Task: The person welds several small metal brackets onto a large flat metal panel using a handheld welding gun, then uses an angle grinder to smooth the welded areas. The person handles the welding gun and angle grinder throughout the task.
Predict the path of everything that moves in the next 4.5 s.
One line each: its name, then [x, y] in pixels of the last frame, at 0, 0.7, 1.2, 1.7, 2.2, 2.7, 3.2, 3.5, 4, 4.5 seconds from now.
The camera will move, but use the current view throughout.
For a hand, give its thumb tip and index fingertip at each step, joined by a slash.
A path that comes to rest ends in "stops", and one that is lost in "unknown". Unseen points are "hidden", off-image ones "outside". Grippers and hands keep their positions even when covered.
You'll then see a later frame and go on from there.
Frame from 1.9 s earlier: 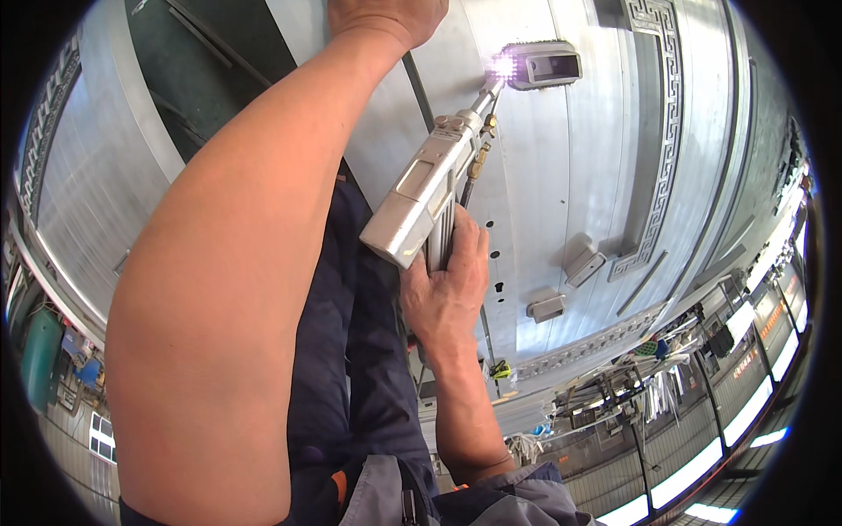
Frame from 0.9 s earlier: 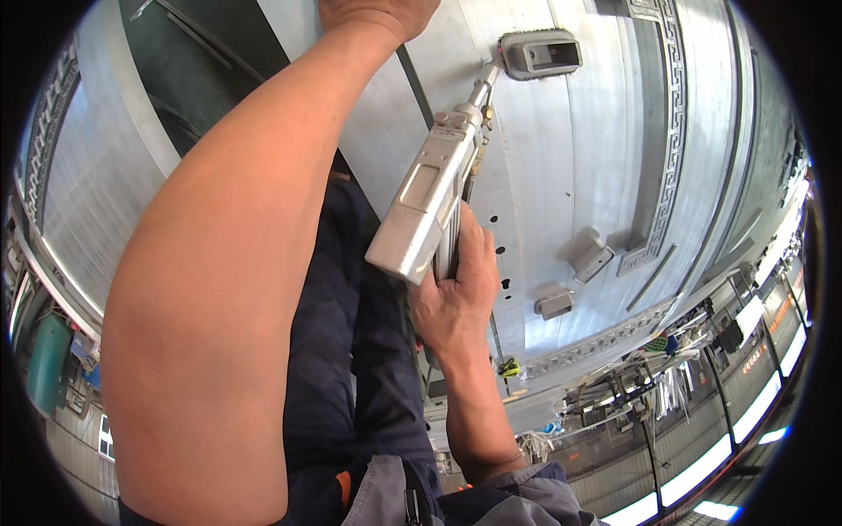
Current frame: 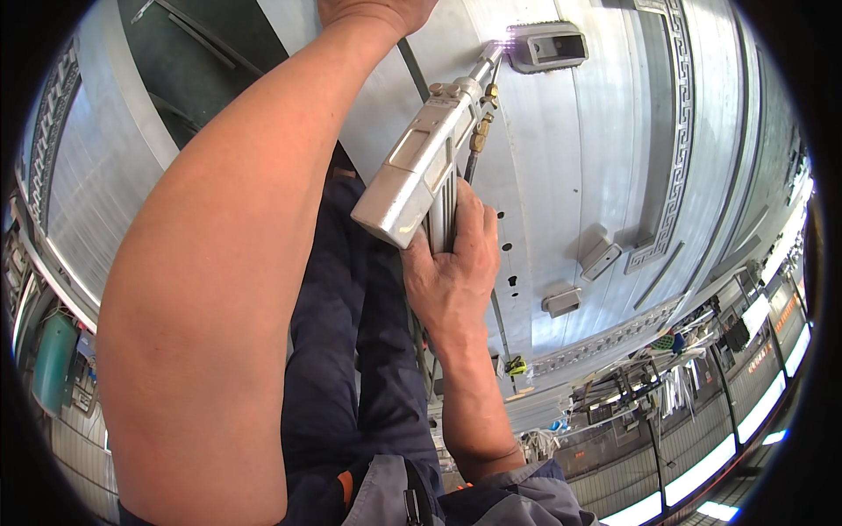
silver handheld welding gun: [424, 163] [432, 176] [438, 188] [465, 211] [445, 167] [437, 163] [442, 173] [449, 182] [452, 192] [465, 206]
right hand: [404, 228]/[451, 180] [413, 241]/[455, 193] [419, 250]/[460, 201] [438, 274]/[473, 221] [427, 237]/[462, 179] [416, 229]/[463, 179] [423, 240]/[465, 189] [428, 245]/[468, 196] [433, 256]/[471, 206] [434, 263]/[470, 215]

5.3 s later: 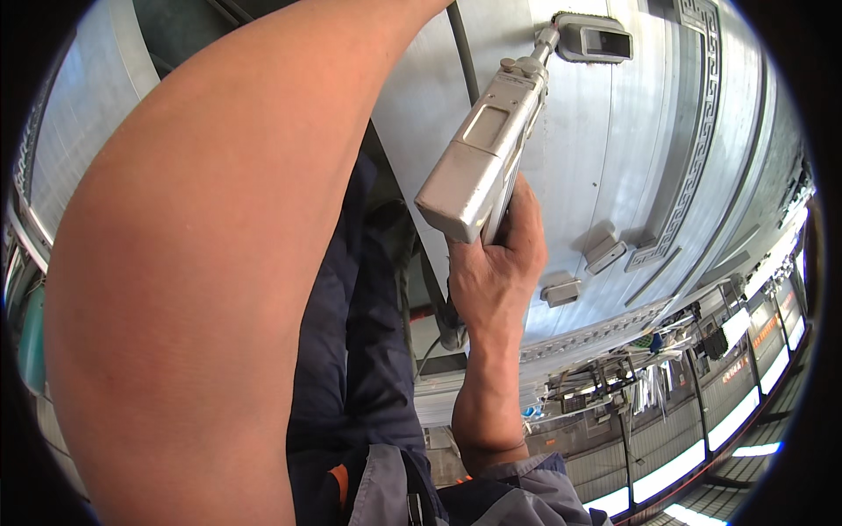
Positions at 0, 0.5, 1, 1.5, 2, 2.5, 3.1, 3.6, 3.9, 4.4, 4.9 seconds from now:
silver handheld welding gun: [489, 147] [483, 153] [489, 166] [499, 187] [492, 170] [491, 160] [498, 173] [504, 199] [555, 252] [646, 265] [671, 241]
right hand: [455, 215]/[496, 166] [451, 220]/[494, 172] [459, 231]/[497, 183] [457, 244]/[500, 198] [455, 229]/[497, 183] [456, 224]/[499, 179] [469, 239]/[504, 192] [464, 257]/[503, 211] [519, 300]/[526, 245] [648, 323]/[594, 251] [677, 291]/[627, 226]

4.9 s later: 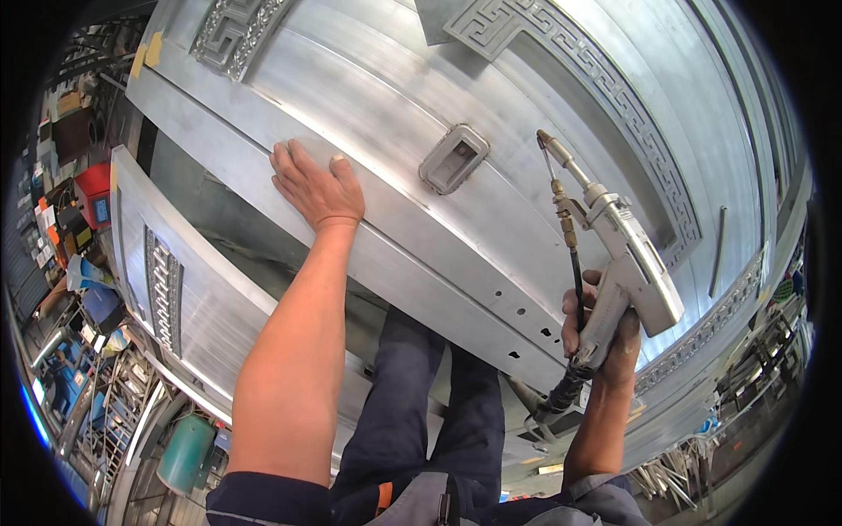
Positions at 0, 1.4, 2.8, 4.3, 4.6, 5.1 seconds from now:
silver handheld welding gun: [628, 260] [610, 232] [690, 177] [597, 148] [603, 150] [604, 159]
left hand: [339, 155]/[290, 139] [340, 159]/[294, 142] [330, 162]/[289, 143] [323, 171]/[278, 155] stops
right hand: [639, 312]/[585, 269] [628, 274]/[570, 240] [740, 227]/[655, 232] [636, 167]/[592, 192] [642, 170]/[593, 191] [638, 180]/[593, 195]

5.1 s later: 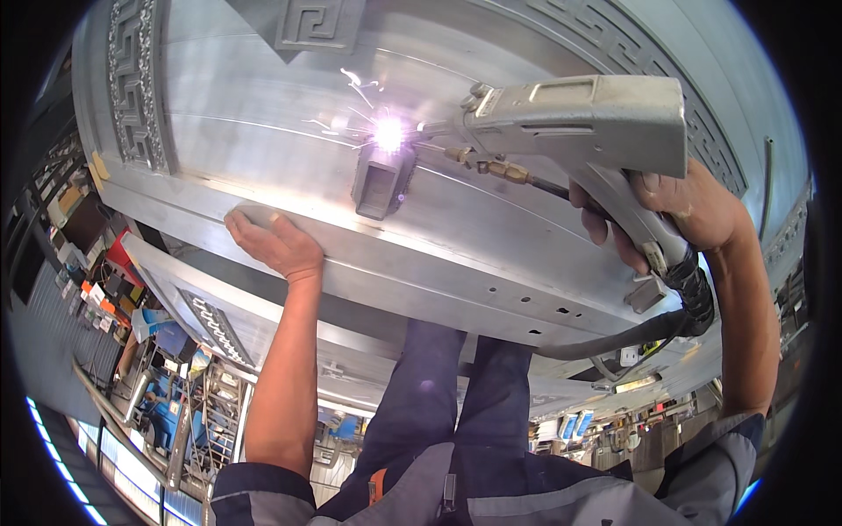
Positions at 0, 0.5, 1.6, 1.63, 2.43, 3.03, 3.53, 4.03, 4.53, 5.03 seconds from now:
silver handheld welding gun: [579, 131] [590, 139] [578, 120] [576, 121] [567, 123] [571, 125] [580, 131] [582, 138] [604, 152] [577, 120]
right hand: [632, 181]/[576, 180] [628, 181]/[582, 188] [634, 168]/[570, 175] [634, 169]/[571, 178] [626, 172]/[571, 184] [613, 177]/[575, 186] [613, 187]/[579, 184] [624, 200]/[589, 198] [655, 205]/[599, 206] [621, 173]/[577, 189]

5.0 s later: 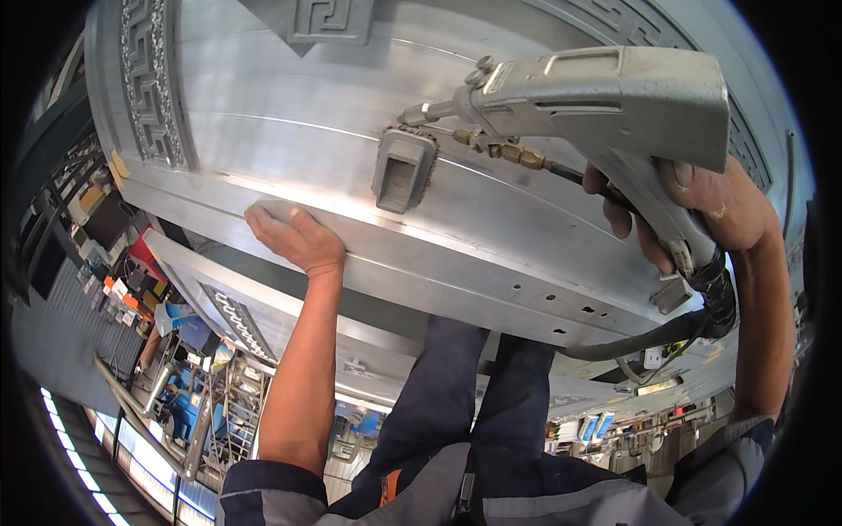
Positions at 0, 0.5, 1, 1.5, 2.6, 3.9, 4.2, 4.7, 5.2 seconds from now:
silver handheld welding gun: [601, 108] [590, 117] [598, 123] [605, 133] [603, 114] [598, 118] [604, 122] [615, 133] [716, 208]
right hand: [649, 162]/[603, 182] [632, 174]/[596, 176] [645, 168]/[608, 184] [650, 185]/[616, 192] [650, 173]/[603, 180] [643, 163]/[609, 182] [648, 166]/[614, 184] [655, 189]/[620, 190] [765, 269]/[686, 262]

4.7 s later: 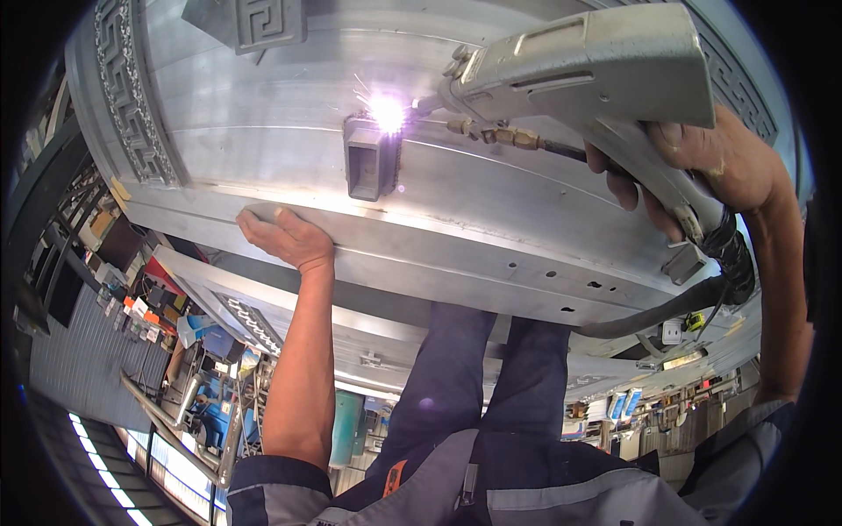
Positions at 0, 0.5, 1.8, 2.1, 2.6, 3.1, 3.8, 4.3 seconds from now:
silver handheld welding gun: [584, 79] [718, 154] [580, 335] [554, 327] [541, 305] [570, 254] [529, 232] [510, 223]
left hand: [281, 208]/[247, 211] [283, 216]/[248, 220] [287, 246]/[265, 226] [300, 245]/[258, 237] [290, 241]/[254, 229] [301, 212]/[258, 208] [308, 179]/[265, 180] [310, 170]/[268, 173]
right hand: [635, 130]/[607, 144] [782, 221]/[692, 220] [581, 349]/[568, 357] [625, 351]/[548, 353] [553, 320]/[507, 319] [601, 320]/[512, 273] [550, 267]/[480, 241] [532, 258]/[464, 230]

